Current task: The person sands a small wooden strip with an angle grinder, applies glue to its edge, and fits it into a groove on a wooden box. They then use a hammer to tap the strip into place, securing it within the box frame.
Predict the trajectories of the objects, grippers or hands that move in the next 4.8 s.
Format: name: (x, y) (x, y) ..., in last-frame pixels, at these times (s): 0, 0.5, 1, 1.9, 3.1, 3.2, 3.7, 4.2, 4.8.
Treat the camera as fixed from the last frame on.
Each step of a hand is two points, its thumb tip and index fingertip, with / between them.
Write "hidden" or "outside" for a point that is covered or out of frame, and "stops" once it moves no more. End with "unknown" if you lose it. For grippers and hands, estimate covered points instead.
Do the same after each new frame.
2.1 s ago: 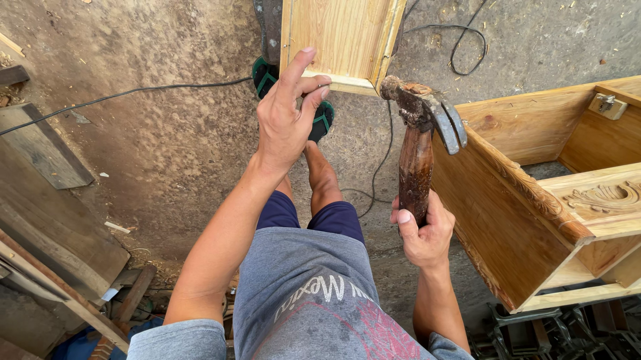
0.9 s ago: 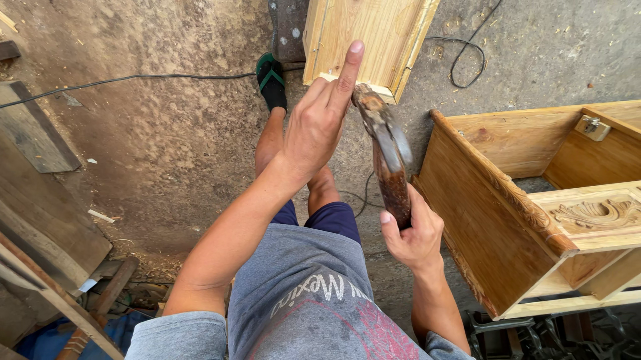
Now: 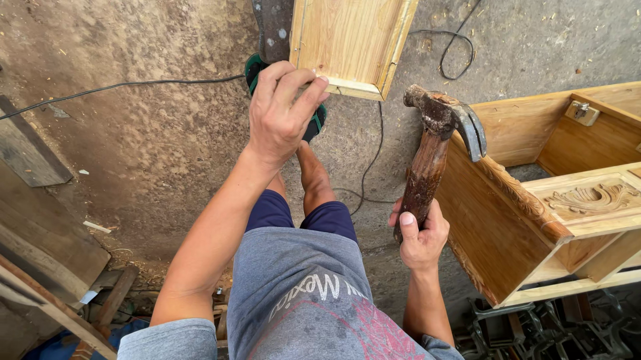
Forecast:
claw hammer with wooden handle: (431, 155) (425, 156) (424, 151) (426, 151) (415, 151) (405, 148) (375, 142) (391, 149) (409, 152)
left hand: (324, 97)/(322, 77) (323, 95)/(324, 75) (316, 94)/(272, 56) (327, 84)/(326, 66) (322, 81)/(326, 61) (325, 82)/(326, 62) stops
right hand: (406, 212)/(403, 203) (402, 211)/(399, 202) (399, 211)/(397, 201) (404, 205)/(400, 197) (393, 205)/(393, 198) (387, 203)/(389, 195) (370, 195)/(389, 168) (373, 202)/(392, 180) (378, 203)/(392, 187)

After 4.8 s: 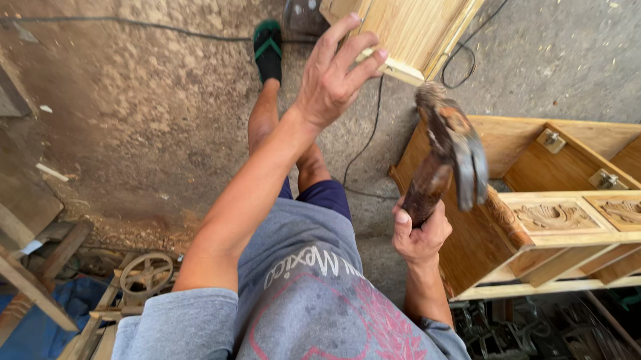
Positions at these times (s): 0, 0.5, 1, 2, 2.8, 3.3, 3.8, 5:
claw hammer with wooden handle: (439, 158) (408, 140) (434, 149) (418, 194) (517, 83) (507, 85) (489, 89) (423, 96)
small light wooden box: (411, 34) (411, 34) (411, 34) (392, 9) (451, 42) (456, 49) (446, 42) (416, 29)
left hand: (377, 74)/(382, 57) (377, 71)/(382, 55) (376, 73)/(381, 55) (346, 48)/(307, 2) (400, 116)/(377, 61) (398, 119)/(381, 61) (397, 101)/(372, 51) (393, 33)/(377, 12)
right hand: (399, 202)/(414, 189) (395, 193)/(414, 173) (400, 195)/(417, 178) (393, 228)/(391, 230) (443, 125)/(467, 112) (441, 119)/(463, 109) (439, 131)/(460, 127) (403, 150)/(425, 133)

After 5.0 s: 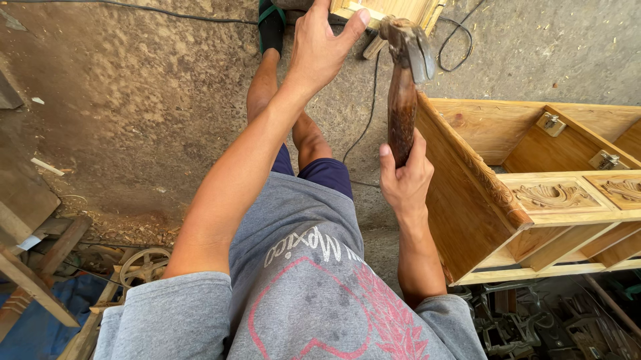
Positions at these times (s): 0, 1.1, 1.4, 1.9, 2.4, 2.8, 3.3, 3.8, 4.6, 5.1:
claw hammer with wooden handle: (404, 88) (373, 219) (368, 242) (372, 169) (331, 262) (344, 229) (366, 204) (362, 209) (372, 189) (372, 193)
small light wooden box: (386, 12) (374, 49) (374, 49) (374, 49) (374, 49) (374, 49) outside outside (343, 21) outside
left hand: (366, 20)/outside (158, 220)/(154, 213) (162, 174)/(164, 172) (117, 223)/(114, 217) (115, 207)/(105, 193) (234, 87)/(228, 57) (321, 26)/(349, 15) (307, 33)/outside outside outside
right hand: (385, 147)/(408, 128) (367, 241)/(360, 255) (358, 232)/(353, 247) (361, 179)/(365, 189) (315, 244)/(313, 262) (336, 225)/(329, 246) (356, 203)/(350, 214) (353, 204)/(343, 220) (361, 193)/(360, 202) (362, 194)/(360, 206)

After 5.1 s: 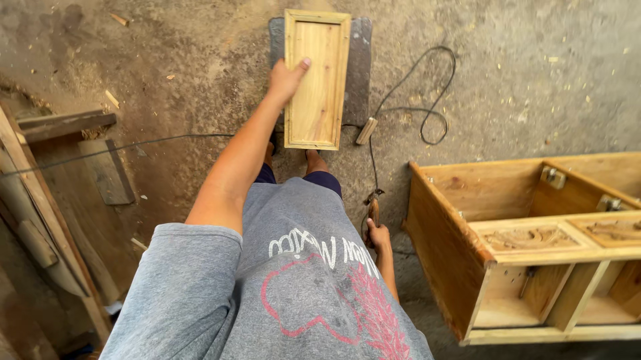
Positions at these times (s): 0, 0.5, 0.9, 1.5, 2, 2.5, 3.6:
claw hammer with wooden handle: (374, 212) (420, 169) (379, 83) (147, 292) (95, 318) (48, 286) hidden
left hand: (309, 61)/(294, 63) (274, 111)/(247, 94) (198, 223)/(185, 222) outside outside (133, 350)/(130, 346) (156, 240)/(164, 235)
right hand: (366, 213)/(366, 225) (410, 181)/(409, 190) (369, 121)/(377, 122) (174, 304)/(169, 291) (114, 320)/(99, 310) (77, 282)/(53, 282) (215, 324)/(215, 326)

